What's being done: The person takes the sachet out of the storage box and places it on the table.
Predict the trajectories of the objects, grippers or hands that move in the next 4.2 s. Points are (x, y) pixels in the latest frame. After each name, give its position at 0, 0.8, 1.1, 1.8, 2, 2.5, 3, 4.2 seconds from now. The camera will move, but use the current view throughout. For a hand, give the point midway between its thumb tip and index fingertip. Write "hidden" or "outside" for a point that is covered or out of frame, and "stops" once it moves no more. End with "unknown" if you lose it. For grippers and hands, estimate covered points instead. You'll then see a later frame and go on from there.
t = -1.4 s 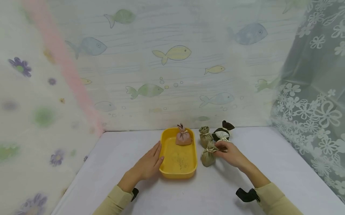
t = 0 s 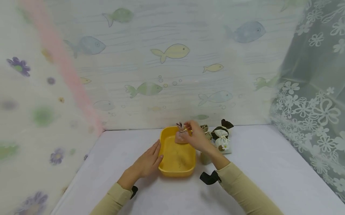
pink cloth sachet: (181, 137) (181, 137) (181, 138) (177, 136) (176, 135) (176, 141) (186, 154) (224, 159)
right hand: (181, 129) (178, 129) (180, 132) (176, 131) (174, 131) (174, 134) (185, 147) (223, 153)

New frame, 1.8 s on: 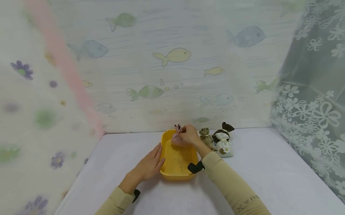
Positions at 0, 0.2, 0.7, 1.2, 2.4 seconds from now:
pink cloth sachet: (178, 139) (177, 138) (178, 144) (188, 157) (226, 162)
right hand: (177, 134) (175, 134) (176, 137) (187, 149) (225, 155)

